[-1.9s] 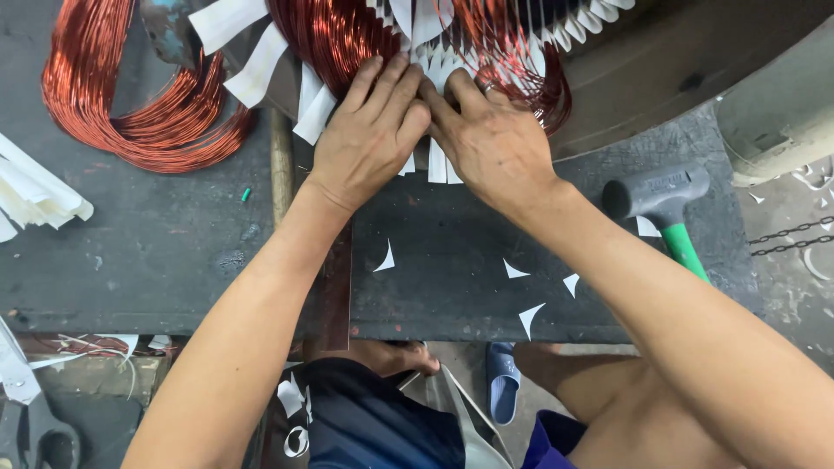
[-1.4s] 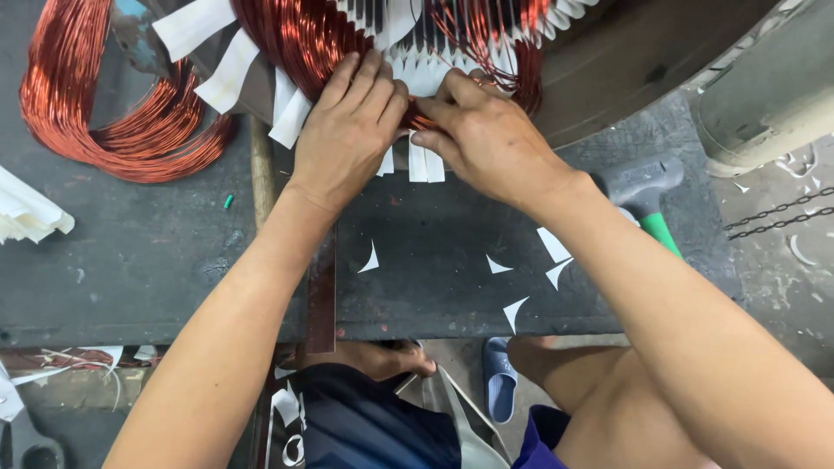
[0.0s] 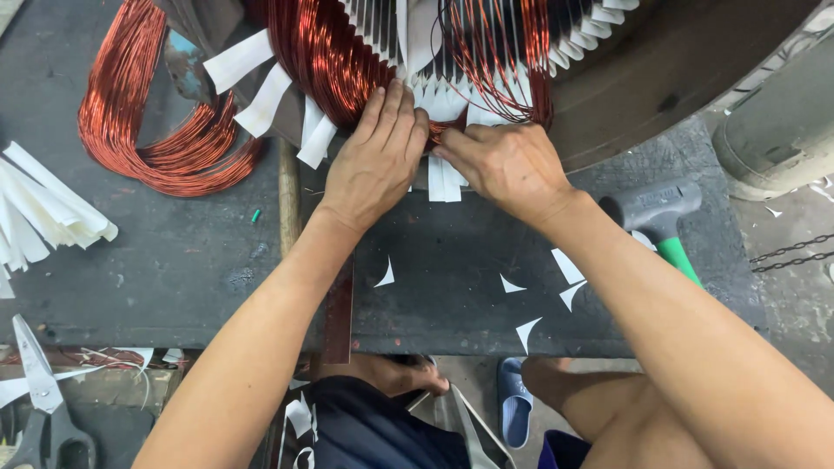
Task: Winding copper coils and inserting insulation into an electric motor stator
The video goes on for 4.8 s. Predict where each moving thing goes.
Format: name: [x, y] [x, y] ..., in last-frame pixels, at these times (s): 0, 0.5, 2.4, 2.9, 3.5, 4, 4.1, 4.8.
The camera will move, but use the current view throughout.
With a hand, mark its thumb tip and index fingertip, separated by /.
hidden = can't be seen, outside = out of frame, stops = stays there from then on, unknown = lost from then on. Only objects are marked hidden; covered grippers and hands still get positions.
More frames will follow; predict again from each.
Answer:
copper wire coil with loose strands: [506, 104] [505, 105] [473, 122] [479, 124] [514, 101] [505, 103] stops
right hand: [437, 152]/[457, 146] [438, 151]/[456, 147] outside outside/[411, 0] [435, 63]/[437, 24] [408, 77]/[424, 89] [412, 88]/[427, 94] [429, 135]/[424, 110]

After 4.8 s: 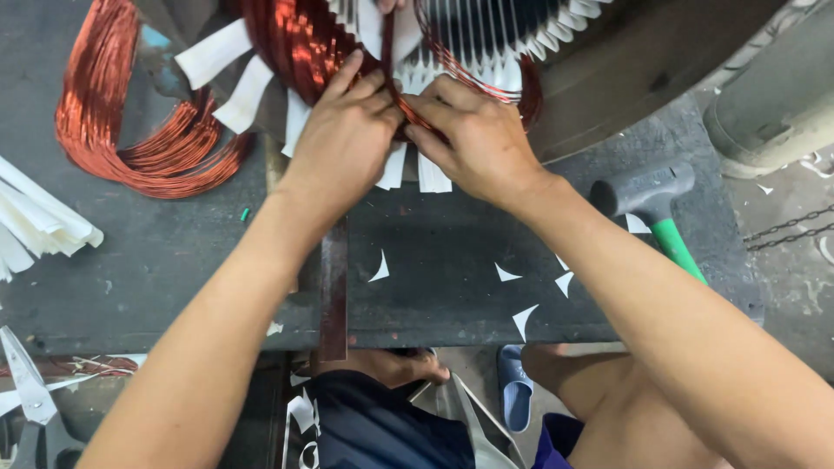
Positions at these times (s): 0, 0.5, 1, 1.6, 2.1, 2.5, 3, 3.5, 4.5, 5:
left hand: [400, 132]/[395, 116] [375, 131]/[390, 112] [395, 105]/[393, 113] [405, 139]/[411, 100] [425, 152]/[403, 86] [418, 132]/[401, 82] [412, 125]/[403, 99] [406, 118]/[402, 95] [415, 118]/[402, 100] [418, 121]/[402, 111]
right hand: [411, 128]/[404, 102] [412, 128]/[407, 113] [421, 140]/[424, 125] [430, 158]/[418, 118] [420, 146]/[418, 108] [419, 140]/[417, 114] [420, 137]/[419, 126] [419, 137]/[420, 117] [418, 137]/[421, 124] [417, 136]/[428, 132]

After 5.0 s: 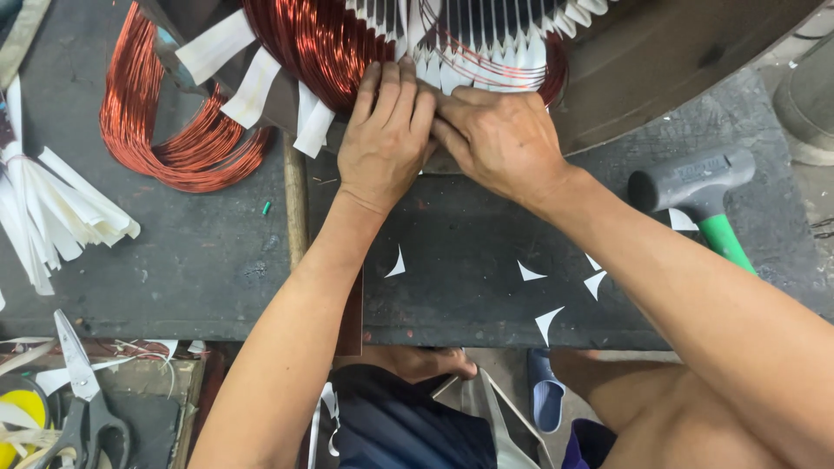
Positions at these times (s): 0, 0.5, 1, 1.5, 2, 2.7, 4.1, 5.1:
right hand: [434, 122]/[447, 118] [438, 126]/[439, 112] [438, 125]/[441, 114] [437, 121]/[452, 127] [444, 121]/[443, 122] [439, 121]/[444, 110] [441, 121]/[437, 100] [440, 120]/[433, 96]

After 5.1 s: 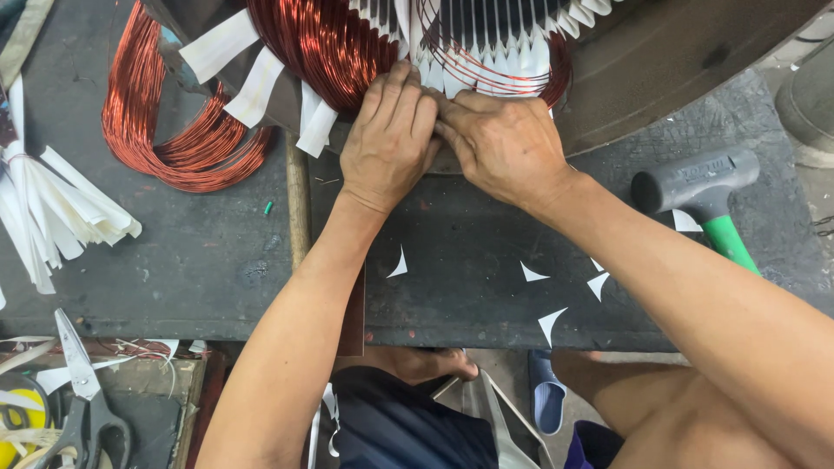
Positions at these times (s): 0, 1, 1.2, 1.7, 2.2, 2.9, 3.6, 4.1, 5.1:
left hand: [428, 109]/[425, 108] [427, 110]/[425, 104] [426, 108]/[425, 107] [429, 108]/[424, 109] [428, 109]/[423, 111] [424, 108]/[423, 111] [426, 107]/[426, 111] [424, 106]/[427, 109] [433, 108]/[438, 94]
right hand: [440, 124]/[434, 101] [441, 125]/[433, 100] [442, 124]/[438, 106] [444, 124]/[450, 118] [444, 125]/[434, 101] [442, 126]/[435, 106] [446, 127]/[451, 121] [447, 126]/[457, 126] [453, 143]/[450, 109]

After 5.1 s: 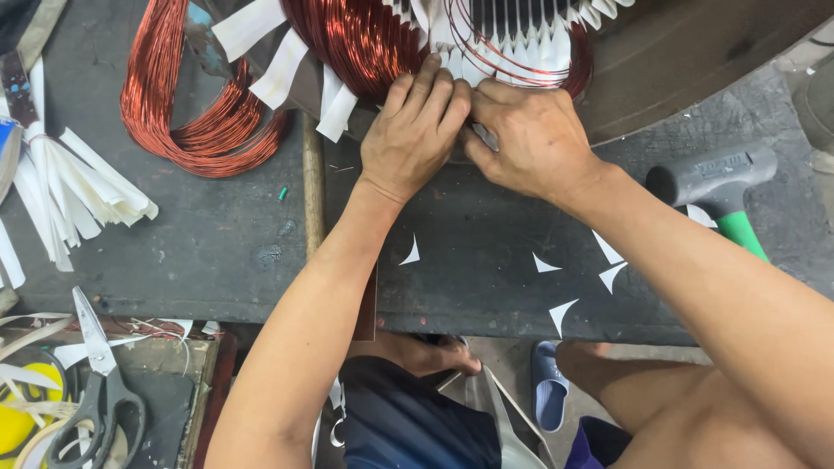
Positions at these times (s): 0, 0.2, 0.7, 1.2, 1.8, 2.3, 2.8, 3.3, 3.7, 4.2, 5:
left hand: [454, 97]/[459, 83] [452, 98]/[460, 85] [452, 98]/[458, 85] [454, 95]/[457, 86] [456, 94]/[457, 83] [460, 98]/[460, 84] [463, 97]/[454, 95] [462, 100]/[453, 99] stops
right hand: [471, 134]/[469, 100] [472, 135]/[472, 102] [467, 123]/[470, 101] [467, 114]/[473, 98] [465, 114]/[470, 97] [472, 115]/[469, 97] [478, 124]/[492, 126] [493, 130]/[499, 132] [500, 130]/[499, 129] [503, 130]/[501, 129] [511, 136]/[502, 130]

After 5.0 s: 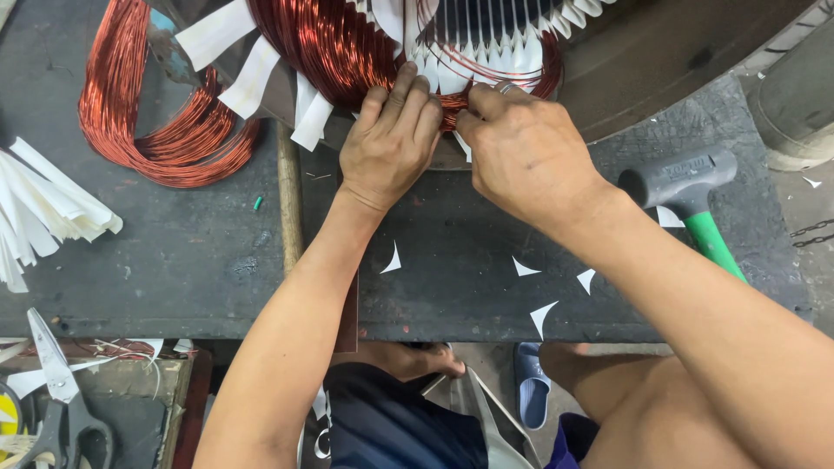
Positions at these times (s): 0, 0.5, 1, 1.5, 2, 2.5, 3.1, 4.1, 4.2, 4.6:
copper wire coil with loose strands: [499, 74] [499, 76] [490, 102] [512, 80] [529, 85] [529, 74] [503, 70] [519, 91] [520, 85] [525, 75]
left hand: [442, 107]/[432, 108] [443, 107]/[432, 110] [439, 102]/[433, 113] [433, 100]/[430, 103] [442, 100]/[434, 102] [435, 107]/[433, 107] [426, 110]/[433, 105] [429, 108]/[436, 84] [424, 115]/[437, 84] outside/[6, 119]
right hand: [488, 142]/[479, 136] [486, 145]/[479, 137] outside/[459, 5] [414, 48]/[412, 46] [439, 82]/[446, 79] [440, 89]/[430, 46] [456, 109]/[430, 77] [450, 122]/[447, 81] [459, 120]/[451, 92] [460, 108]/[441, 89]

